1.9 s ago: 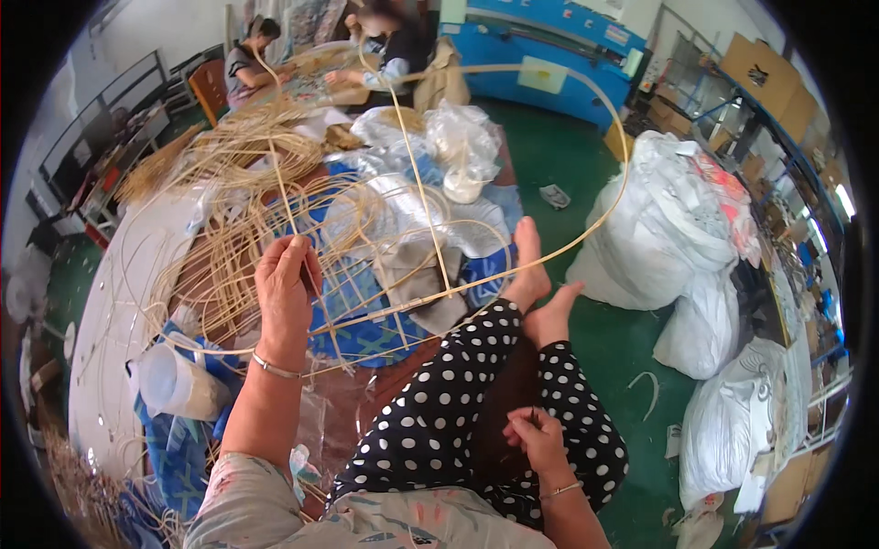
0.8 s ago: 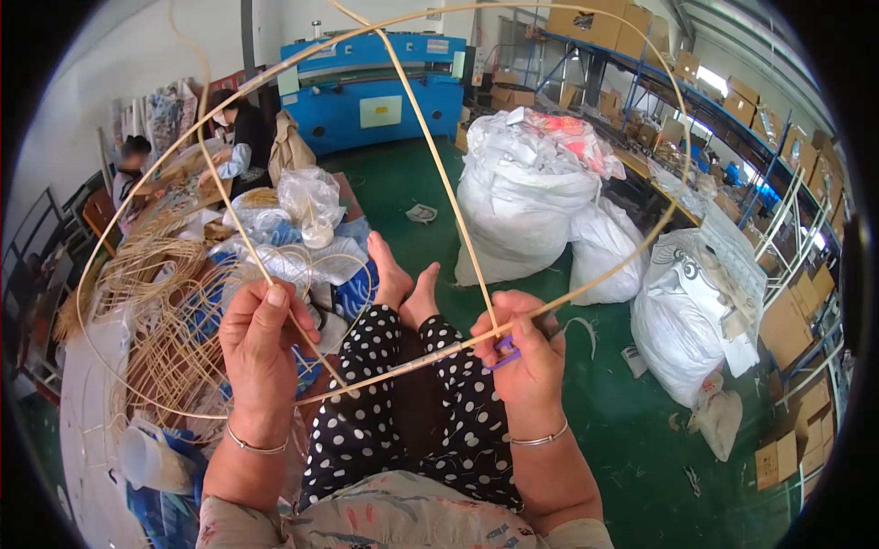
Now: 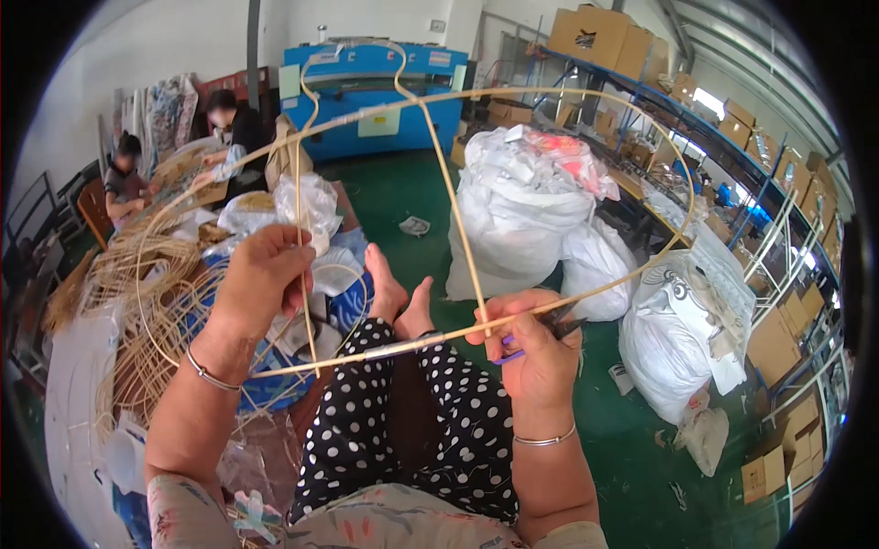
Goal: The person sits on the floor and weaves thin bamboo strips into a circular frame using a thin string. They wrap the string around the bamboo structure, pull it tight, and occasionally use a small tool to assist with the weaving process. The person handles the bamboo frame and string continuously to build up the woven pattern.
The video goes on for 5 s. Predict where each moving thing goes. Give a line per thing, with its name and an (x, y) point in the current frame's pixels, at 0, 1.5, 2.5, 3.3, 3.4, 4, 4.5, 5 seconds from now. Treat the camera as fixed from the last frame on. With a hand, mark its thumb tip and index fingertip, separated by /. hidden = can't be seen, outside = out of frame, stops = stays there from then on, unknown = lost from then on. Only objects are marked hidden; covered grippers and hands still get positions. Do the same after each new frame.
bamboo hoop frame with handle: (398, 220) (473, 472) (412, 399) (453, 416) (445, 417) (444, 426) (284, 384) (428, 347)
small purple-handled scissors: (529, 340) (552, 458) hidden (523, 447) (543, 427) (478, 416) (487, 422) (497, 429)
thin pale string: hidden hidden (450, 458) (461, 417) (461, 450) (460, 462) (454, 420) (449, 375)
left hand: (310, 248)/(312, 247) (439, 492)/(442, 490) (447, 439)/(455, 431) (445, 417)/(449, 408) (440, 421)/(446, 415) (445, 423)/(448, 408) (338, 372)/(331, 359) (420, 358)/(422, 355)
right hand: (528, 314)/(515, 305) (522, 474)/(492, 475) (458, 423)/(441, 403) (487, 456)/(487, 443) (503, 442)/(506, 421) (442, 432)/(449, 427) (435, 415)/(441, 410) (457, 449)/(457, 444)

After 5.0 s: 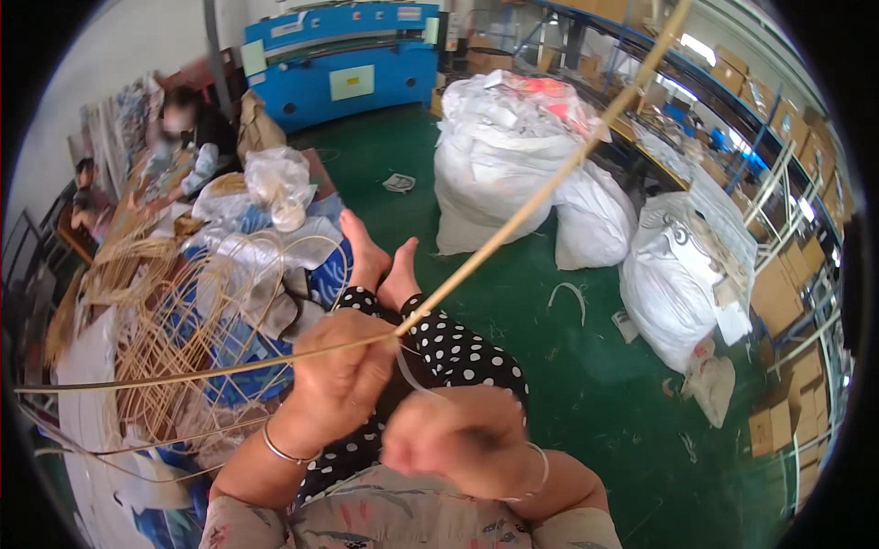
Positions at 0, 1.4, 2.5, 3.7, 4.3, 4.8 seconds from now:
bamboo hoop frame with handle: (391, 335) (394, 468) (353, 350) (350, 336) (357, 302) (361, 371)
small purple-handled scissors: (474, 442) hidden hidden (388, 362) (419, 325) (454, 383)
thin pale string: (409, 377) (414, 484) (412, 459) hidden hidden hidden
left hand: (384, 348)/(385, 346) (389, 460)/(387, 442) (393, 380)/(403, 366) (418, 463)/(426, 456) (414, 439)/(416, 428) (364, 401)/(362, 376)
right hand: (425, 469)/(426, 462) outside/(444, 544) (426, 382)/(439, 358) (376, 321)/(358, 309) (405, 278)/(391, 276) (414, 347)/(402, 329)

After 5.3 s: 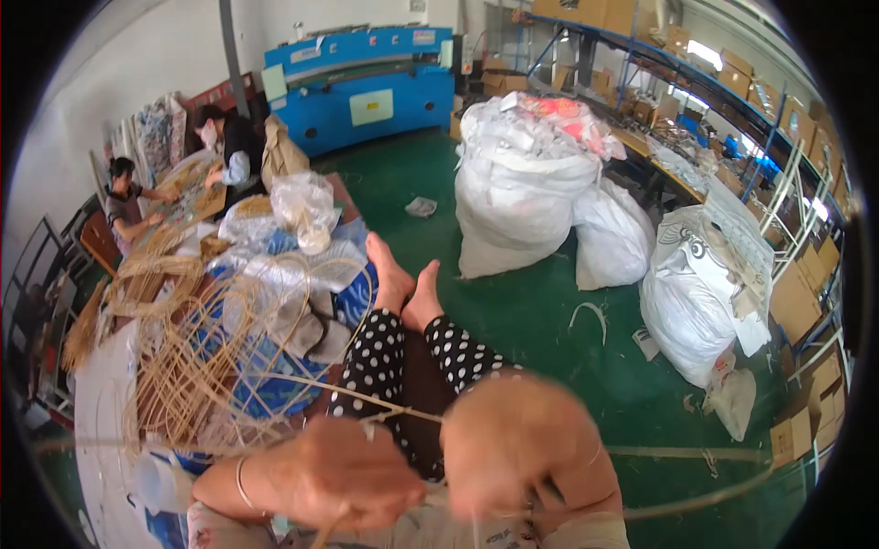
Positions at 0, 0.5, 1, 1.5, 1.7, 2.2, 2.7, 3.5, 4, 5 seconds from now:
bamboo hoop frame with handle: (405, 446) (395, 414) (389, 402) (392, 431) (396, 437) (446, 433) (462, 446) (437, 433) (440, 458) (432, 427)
small purple-handled scissors: (543, 494) (499, 490) (463, 484) (433, 478) (456, 467) (511, 438) (560, 407) (480, 382) (495, 384) (525, 390)
thin pale string: (477, 528) (417, 484) (411, 479) (413, 509) (414, 520) (456, 514) (470, 497) (454, 504) (453, 515) (448, 497)
left hand: (411, 492)/(413, 487) (393, 421)/(395, 407) (386, 410)/(382, 397) (392, 436)/(385, 429) (396, 445)/(389, 434) (440, 439)/(443, 430) (441, 441)/(455, 445) (429, 437)/(441, 429) (440, 468)/(469, 395) (418, 431)/(419, 427)
right hand: (488, 516)/(467, 507) (473, 323)/(469, 319) (404, 445)/(405, 429) (425, 445)/(407, 433) (425, 467)/(416, 464) (460, 459)/(451, 452) (525, 414)/(526, 392) (446, 409)/(442, 403) (463, 449)/(444, 424) (511, 377)/(501, 385)

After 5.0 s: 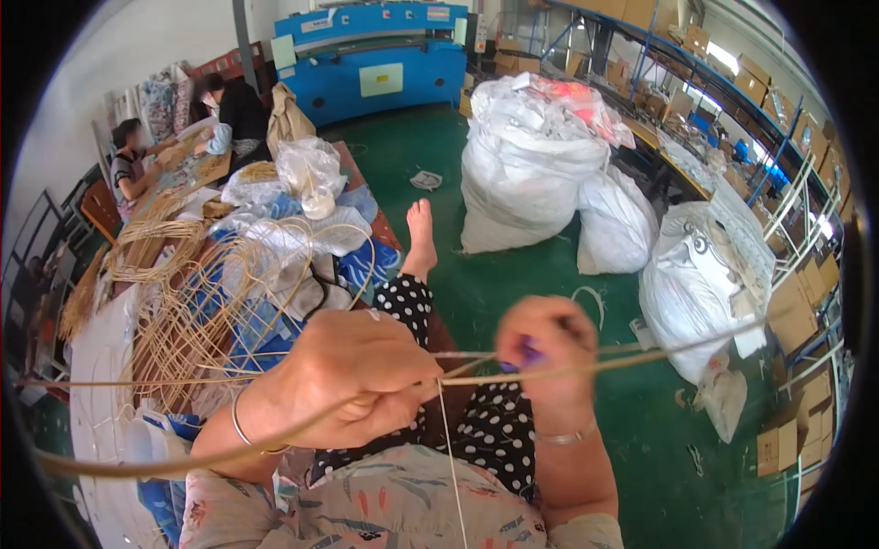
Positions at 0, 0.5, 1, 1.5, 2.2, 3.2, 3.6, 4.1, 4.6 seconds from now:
bamboo hoop frame with handle: (439, 382) (323, 255) (491, 284) (510, 416) (482, 349) (457, 308) (487, 318) (507, 294) (519, 268)
small purple-handled scissors: (533, 351) (524, 369) (511, 393) (555, 466) hidden hidden hidden (524, 316) (609, 306)
thin pale string: (452, 460) (486, 396) (522, 313) (515, 473) (525, 421) (462, 417) (483, 422) (501, 414) hidden
left hand: (425, 386)/(427, 380) (190, 284)/(196, 269) (482, 295)/(486, 293) (489, 424)/(499, 408) (464, 350)/(468, 348) (444, 320)/(452, 314) (475, 359)/(485, 328) (503, 340)/(501, 310) (447, 342)/(432, 324)
right hand: (520, 337)/(509, 345) outside (537, 379)/(497, 388) (475, 449)/(505, 416) (528, 529)/(515, 508) (467, 380)/(498, 339) (500, 337)/(534, 309) (522, 307)/(550, 282) (636, 268)/(635, 274)

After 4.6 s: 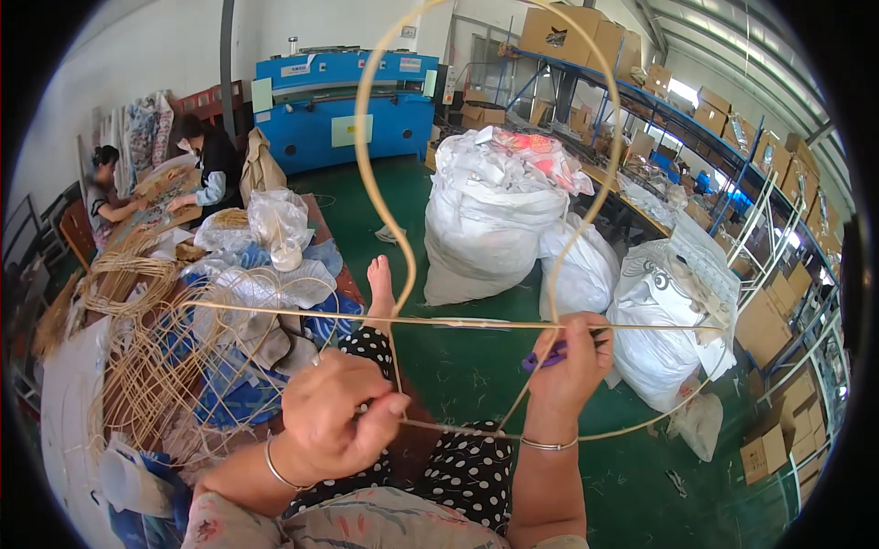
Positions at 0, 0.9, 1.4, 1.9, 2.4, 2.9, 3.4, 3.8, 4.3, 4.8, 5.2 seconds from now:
bamboo hoop frame with handle: (467, 324) (459, 407) (443, 426) (456, 432) (441, 444) (431, 445) (388, 360) (436, 364) (456, 443) (434, 381) (448, 423)
small purple-handled scissors: (552, 353) (523, 414) (503, 451) hidden hidden hidden hidden hidden hidden hidden hidden
thin pale string: hidden hidden (424, 489) (450, 489) (424, 489) (428, 494) (430, 503) (431, 511) (466, 491) (431, 468) (494, 471)
left hand: (399, 390)/(385, 375) (436, 435)/(437, 415) (430, 449)/(427, 422) (441, 455)/(441, 432) (430, 455)/(431, 444) (426, 453)/(430, 430) (220, 381)/(237, 363) (407, 375)/(410, 369) (445, 467)/(450, 442) (426, 397)/(424, 388) (440, 433)/(440, 424)
right hand: (576, 317)/(576, 322) (491, 476)/(501, 438) (480, 456)/(478, 450) (441, 478)/(447, 454) (449, 437)/(437, 407) (421, 443)/(422, 443) outside (421, 455)/(420, 451) (452, 501)/(456, 475) (427, 412)/(432, 409) outside

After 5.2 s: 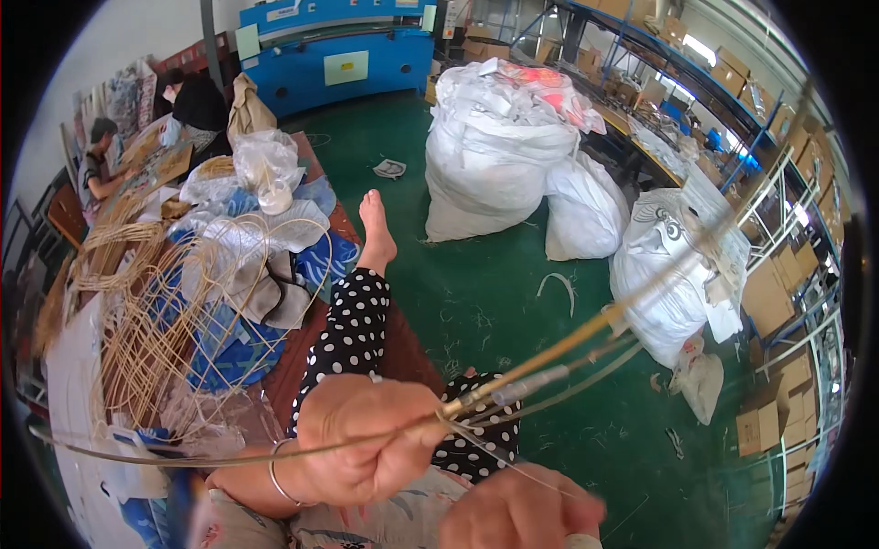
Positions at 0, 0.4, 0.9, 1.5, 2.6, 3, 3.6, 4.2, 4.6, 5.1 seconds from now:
bamboo hoop frame with handle: (450, 409) (447, 454) (425, 347) (419, 361) (429, 317) (441, 301) (437, 306) (469, 264) (459, 203) (496, 247)
small purple-handled scissors: hidden hidden hidden (453, 437) (490, 329) (556, 349) (487, 427) (558, 301) (552, 283) (515, 323)
thin pale string: (508, 464) (469, 492) (430, 451) (427, 454) hidden hidden hidden hidden hidden hidden
left hand: (440, 422)/(439, 413) (439, 470)/(436, 454) (419, 366)/(421, 357) (419, 418)/(414, 359) (444, 320)/(434, 338) (444, 285)/(445, 311) (421, 296)/(434, 316) (471, 343)/(465, 309) (354, 203)/(377, 175) (316, 155)/(389, 123)
right hand: outside (444, 466)/(461, 453) (429, 379)/(435, 383) (436, 451)/(445, 415) (462, 335)/(482, 296) (508, 327)/(539, 299) (452, 391)/(464, 380) (596, 249)/(578, 253) (586, 244)/(571, 245) (542, 281)/(524, 285)

